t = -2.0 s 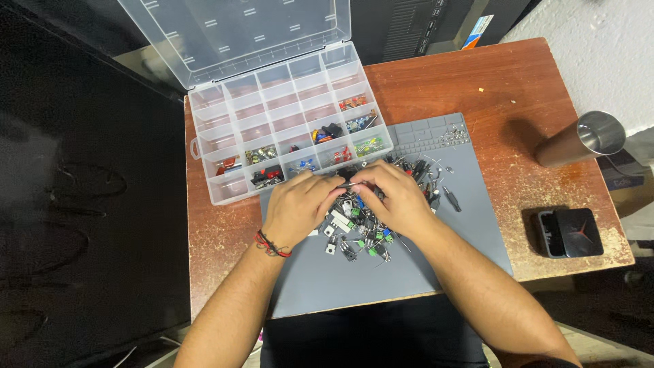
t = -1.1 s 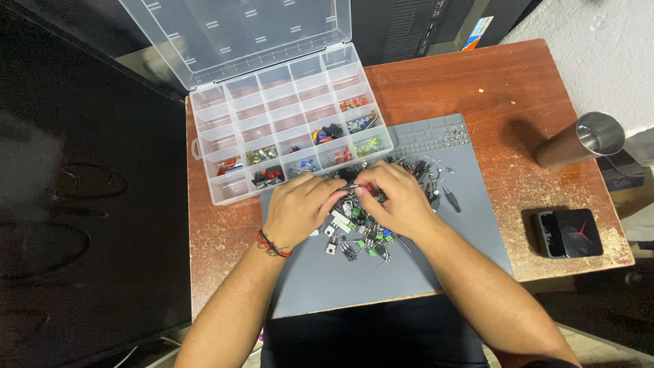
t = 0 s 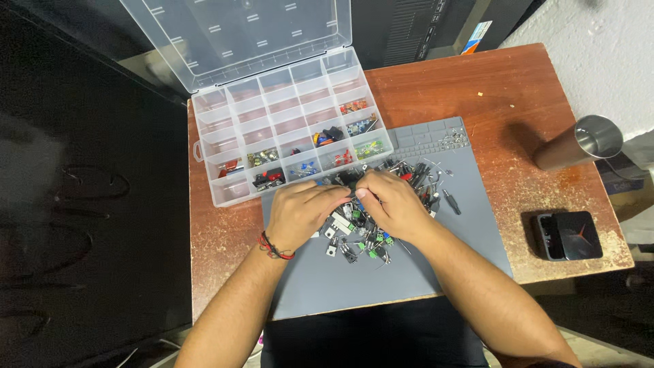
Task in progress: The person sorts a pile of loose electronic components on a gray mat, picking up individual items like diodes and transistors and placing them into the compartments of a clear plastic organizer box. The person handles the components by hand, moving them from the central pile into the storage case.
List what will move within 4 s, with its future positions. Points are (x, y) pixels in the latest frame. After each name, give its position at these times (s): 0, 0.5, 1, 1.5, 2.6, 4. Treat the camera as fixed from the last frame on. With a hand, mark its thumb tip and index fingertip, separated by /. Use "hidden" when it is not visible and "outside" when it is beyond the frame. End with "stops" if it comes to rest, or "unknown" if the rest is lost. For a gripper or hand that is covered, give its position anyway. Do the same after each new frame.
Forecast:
black diode with metal leads: (353, 192) (351, 191) (347, 185) (348, 185) (354, 161) (322, 116)
left hand: (346, 195)/(351, 192) (347, 193)/(349, 186) (340, 189)/(342, 181) (340, 188)/(339, 178) (336, 200)/(318, 213) (290, 175)/(308, 187)
right hand: (359, 190)/(359, 197) (362, 187)/(360, 193) (359, 185)/(359, 179) (363, 180)/(361, 177) (370, 164)/(369, 160) (321, 207)/(314, 202)

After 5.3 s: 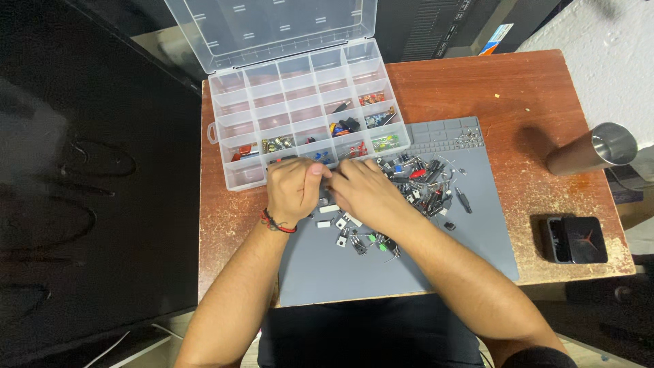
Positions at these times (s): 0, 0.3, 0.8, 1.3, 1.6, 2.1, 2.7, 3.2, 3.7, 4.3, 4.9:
small reddish-orange component with leads: hidden hidden hidden (359, 171) (357, 166) (359, 171) (360, 172) (359, 173) (356, 174) (362, 166) (368, 158)
left hand: (318, 163)/(328, 178) (336, 163)/(340, 166) (351, 175)/(358, 171) (350, 171)/(352, 166) (343, 168)/(344, 156) (345, 169)/(354, 165) (346, 171)/(356, 171) (347, 173)/(356, 170) (356, 178)/(355, 166) (350, 174)/(358, 169) (346, 170)/(352, 160)
right hand: (335, 191)/(333, 182) (345, 182)/(345, 171) (359, 176)/(356, 170) (356, 180)/(357, 164) (356, 172)/(351, 155) (356, 178)/(356, 162) (354, 178)/(356, 165) (355, 178)/(356, 164) (352, 179)/(353, 161) (353, 178)/(351, 162) (366, 164)/(364, 150)

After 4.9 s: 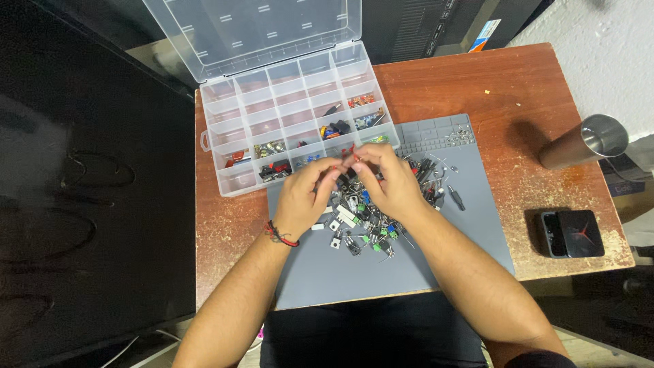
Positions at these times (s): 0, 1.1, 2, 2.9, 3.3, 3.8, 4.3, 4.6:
small reddish-orange component with leads: (355, 159) (350, 176) (349, 168) (351, 172) stops
right hand: (353, 165)/(351, 152) (343, 182)/(346, 167) (346, 174)/(346, 151) (345, 177)/(347, 160) (344, 179)/(346, 164) (343, 180)/(347, 164) (343, 182)/(348, 167) (341, 181)/(345, 163)

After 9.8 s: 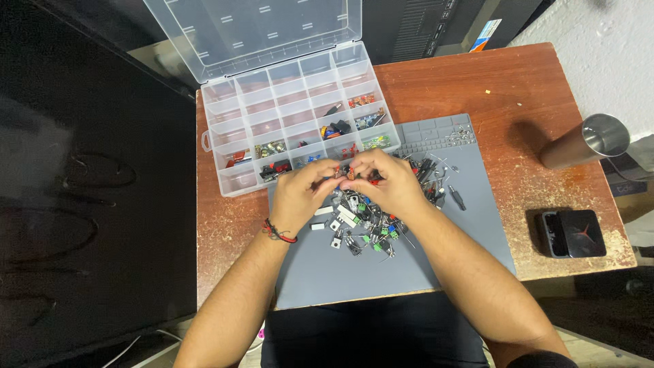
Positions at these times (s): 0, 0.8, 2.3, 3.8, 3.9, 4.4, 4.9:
small reddish-orange component with leads: (350, 175) (350, 179) (345, 100) (346, 174) (347, 174) (328, 110) hidden
left hand: (338, 177)/(337, 164) (338, 181)/(337, 168) (340, 178)/(347, 174) (345, 179)/(348, 169) (345, 178)/(348, 169) (341, 183)/(341, 181) (342, 184)/(340, 182)
right hand: (346, 183)/(351, 166) (345, 190)/(350, 173) (344, 102)/(347, 97) (352, 176)/(352, 172) (353, 176)/(351, 171) (347, 111)/(338, 112) (329, 112)/(335, 118)

